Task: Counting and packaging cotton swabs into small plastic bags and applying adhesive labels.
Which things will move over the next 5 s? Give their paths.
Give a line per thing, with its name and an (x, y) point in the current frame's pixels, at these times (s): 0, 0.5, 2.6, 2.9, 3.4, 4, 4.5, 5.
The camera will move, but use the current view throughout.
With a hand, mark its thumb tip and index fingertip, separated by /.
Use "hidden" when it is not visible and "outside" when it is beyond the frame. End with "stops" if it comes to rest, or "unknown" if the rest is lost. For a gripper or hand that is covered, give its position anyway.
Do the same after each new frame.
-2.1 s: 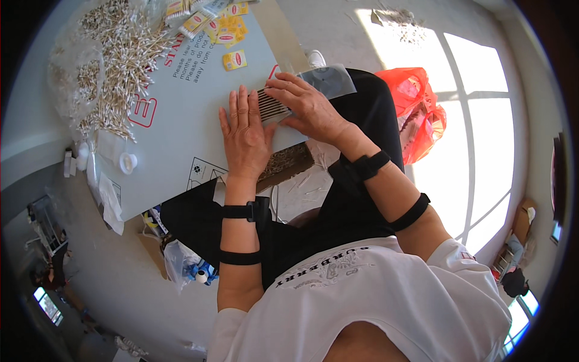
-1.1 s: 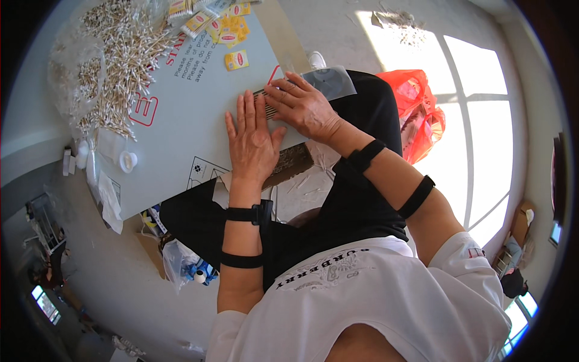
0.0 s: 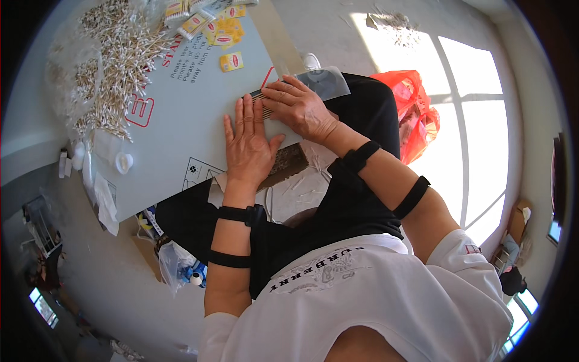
dark blue plastic strip: (285, 92) (285, 92) (288, 96) (295, 90) stops
bunch of cotton swabs: (264, 106) (263, 104) (298, 92) (300, 90) (297, 93) (293, 93) stops
yellow label: (232, 62) (232, 62) (232, 62) (232, 62) (232, 62) (232, 62) (224, 68) (235, 99)
right hand: (274, 116)/(266, 98) (279, 119)/(267, 101) (331, 76)/(324, 87) (317, 82)/(314, 88) (309, 91)/(307, 87) stops

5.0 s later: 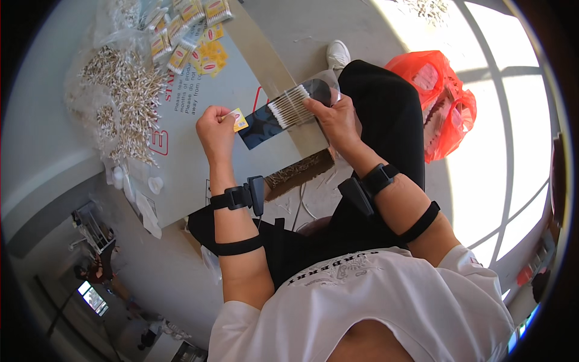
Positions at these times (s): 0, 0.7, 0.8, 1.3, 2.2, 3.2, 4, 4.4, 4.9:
dark blue plastic strip: (280, 111) (284, 107) (283, 107) (283, 108) (282, 109) (281, 109) (280, 112) (281, 110) (262, 124)
small clear plastic bag: (315, 93) (316, 92) (315, 92) (315, 92) (314, 92) (316, 93) (313, 94) (316, 92) (305, 101)
yellow label: (237, 120) (282, 123) (277, 120) (281, 115) (290, 106) (295, 103) (291, 106) stops
left hand: (235, 113)/(230, 113) (272, 112)/(267, 120) (269, 111)/(265, 119) (268, 113)/(265, 119) (280, 111)/(275, 113) (315, 124)/(279, 91) unknown
right hand: (305, 99)/(303, 97) (304, 100)/(304, 98) (303, 100)/(302, 98) (302, 100)/(302, 98) (303, 101)/(302, 99) (311, 91)/(308, 97) (308, 87)/(305, 92) (329, 81)/(338, 67) (312, 98)/(300, 79)

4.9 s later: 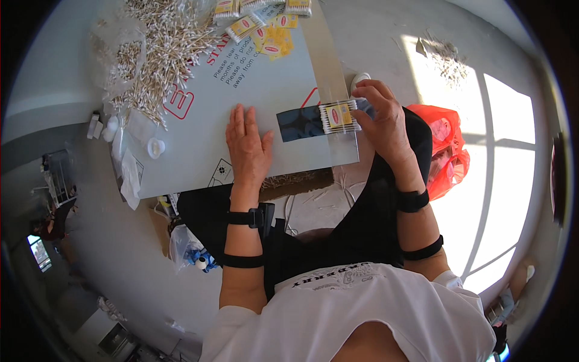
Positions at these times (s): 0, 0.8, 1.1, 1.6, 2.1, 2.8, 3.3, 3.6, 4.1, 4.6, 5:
dark blue plastic strip: (318, 120) (306, 119) stops
small clear plastic bag: (354, 115) (341, 115) stops
bunch of cotton swabs: hidden hidden hidden (181, 77) (195, 99) (226, 108) (238, 117) (242, 119) (247, 112) stops
left hand: (270, 132)/(251, 107) (268, 137)/(246, 112) (262, 136)/(247, 112) (191, 75)/(180, 80) (201, 107)/(197, 108) (220, 109)/(216, 105) (231, 119)/(225, 110) (261, 138)/(230, 113) (267, 126)/(235, 100) (263, 129)/(238, 104) (268, 127)/(240, 101)
right hand: (357, 115)/(355, 95) (352, 125)/(340, 99) (350, 123)/(335, 97) (273, 168)/(270, 164) (264, 169)/(262, 165) (238, 108)/(233, 99) (261, 122)/(262, 113) (261, 117)/(258, 105) (221, 69)/(224, 66) (192, 85)/(200, 77) (226, 80)/(227, 76)

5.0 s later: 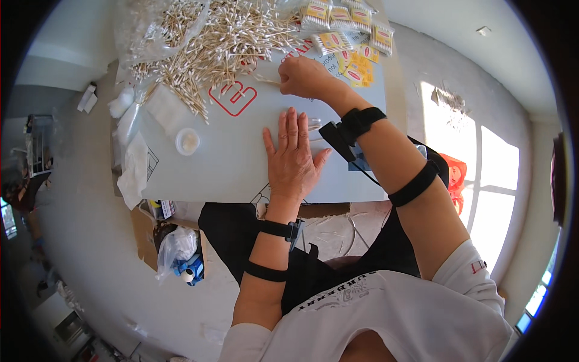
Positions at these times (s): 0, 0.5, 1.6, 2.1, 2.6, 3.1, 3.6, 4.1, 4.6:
left hand: (324, 150)/(304, 115) (323, 147)/(289, 112) (319, 151)/(297, 115) (326, 147)/(300, 113) (326, 151)/(317, 122) (328, 154)/(319, 125) (329, 151)/(300, 113) (326, 155)/(305, 120) (319, 157)/(309, 122)
right hand: (287, 87)/(287, 83) (308, 113)/(309, 104) (269, 86)/(272, 81) (314, 112)/(317, 110) (247, 135)/(247, 124) (246, 87)/(251, 80) (312, 108)/(316, 104) (302, 105)/(304, 98) (276, 82)/(279, 83)

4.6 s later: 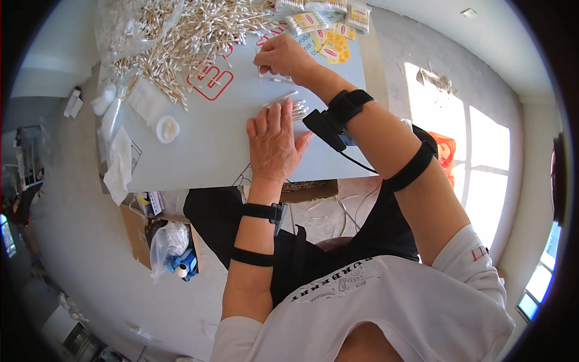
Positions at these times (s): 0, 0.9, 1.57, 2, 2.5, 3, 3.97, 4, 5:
bunch of cotton swabs: (291, 110) (311, 117) (319, 129) (322, 124) (318, 122) (317, 123) (320, 127) (320, 127) (327, 124)
left hand: (302, 136)/(288, 101) (314, 133)/(296, 100) (325, 146)/(313, 107) (324, 141)/(316, 104) (316, 131)/(305, 101) (319, 133)/(304, 101) (319, 139)/(302, 106) (317, 139)/(300, 106) (317, 122)/(303, 95)
right hand: (254, 65)/(257, 65) (336, 105)/(329, 91) (346, 100)/(336, 86) (349, 116)/(340, 102) (328, 117)/(329, 107) (330, 112)/(332, 112) (338, 122)/(340, 112) (339, 124)/(340, 114) (343, 126)/(344, 109)

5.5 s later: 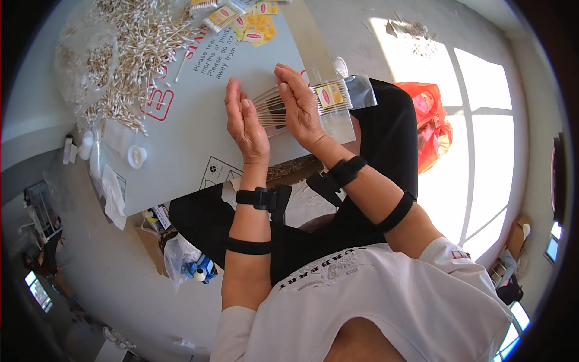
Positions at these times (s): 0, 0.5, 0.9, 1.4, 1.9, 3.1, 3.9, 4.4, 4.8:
single cotton swab: hidden hidden hidden hidden hidden hidden (285, 117) (292, 149) (299, 176)
left hand: (246, 99)/(234, 79) (295, 137)/(267, 101) unknown
right hand: (280, 84)/(276, 72) (293, 121)/(293, 111) (293, 123)/(298, 114) (295, 123)/(295, 117) (295, 122)/(294, 116) (297, 118)/(302, 116) (298, 111)/(301, 108) (307, 154)/(309, 149) (298, 170)/(297, 167)

